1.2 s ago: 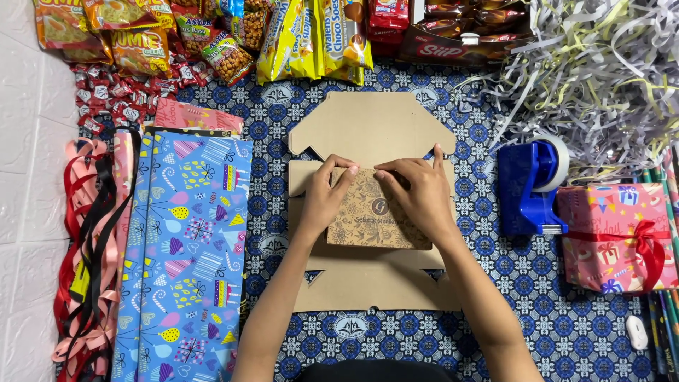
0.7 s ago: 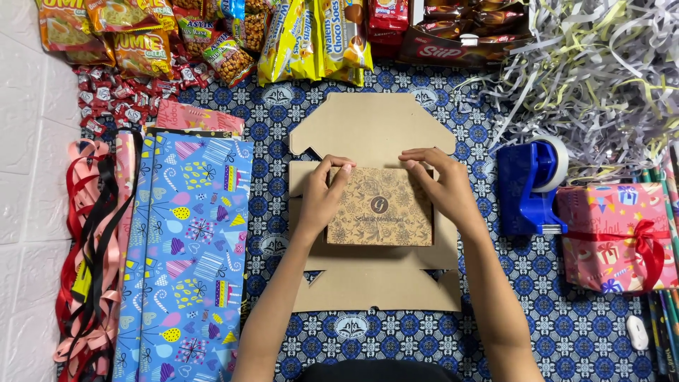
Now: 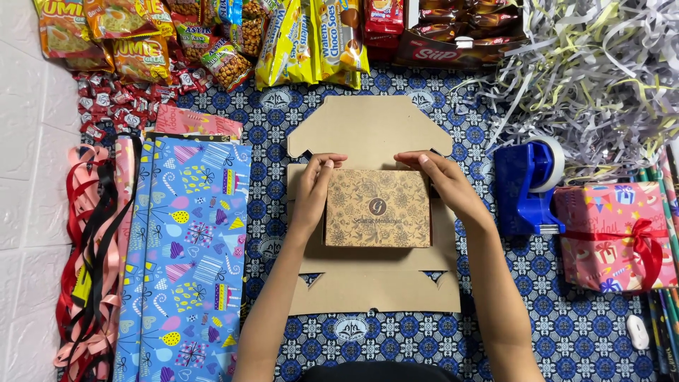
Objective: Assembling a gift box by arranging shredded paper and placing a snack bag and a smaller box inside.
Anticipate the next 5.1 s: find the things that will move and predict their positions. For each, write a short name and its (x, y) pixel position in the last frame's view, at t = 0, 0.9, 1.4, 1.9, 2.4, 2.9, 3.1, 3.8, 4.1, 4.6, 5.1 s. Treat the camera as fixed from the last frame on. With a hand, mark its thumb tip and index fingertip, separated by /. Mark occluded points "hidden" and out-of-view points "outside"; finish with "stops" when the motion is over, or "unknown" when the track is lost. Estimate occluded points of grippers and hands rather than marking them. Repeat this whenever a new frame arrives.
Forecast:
left hand: (332, 161)/(344, 160) (335, 163)/(349, 152) (332, 162)/(344, 152) (350, 175)/(356, 170) (363, 167)/(359, 169) (357, 170)/(357, 167) (352, 171)/(352, 168) (332, 170)/(331, 166) (331, 172)/(331, 168) (329, 170)/(330, 164) (333, 193)/(319, 168)
right hand: (422, 156)/(396, 154) (415, 158)/(396, 146) (419, 154)/(401, 144) (389, 176)/(386, 169) (367, 166)/(370, 171) (375, 170)/(376, 167) (379, 170)/(381, 169) (409, 171)/(405, 170) (407, 170)/(404, 172) (419, 169)/(411, 165) (429, 189)/(427, 163)

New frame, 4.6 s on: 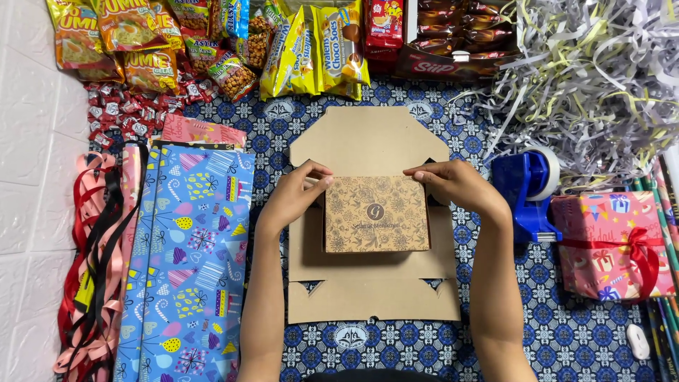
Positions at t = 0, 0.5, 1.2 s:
left hand: (329, 178)/(330, 173) (333, 200)/(320, 177) (331, 200)/(316, 169)
right hand: (417, 177)/(409, 174) (427, 197)/(425, 172) (429, 204)/(429, 176)

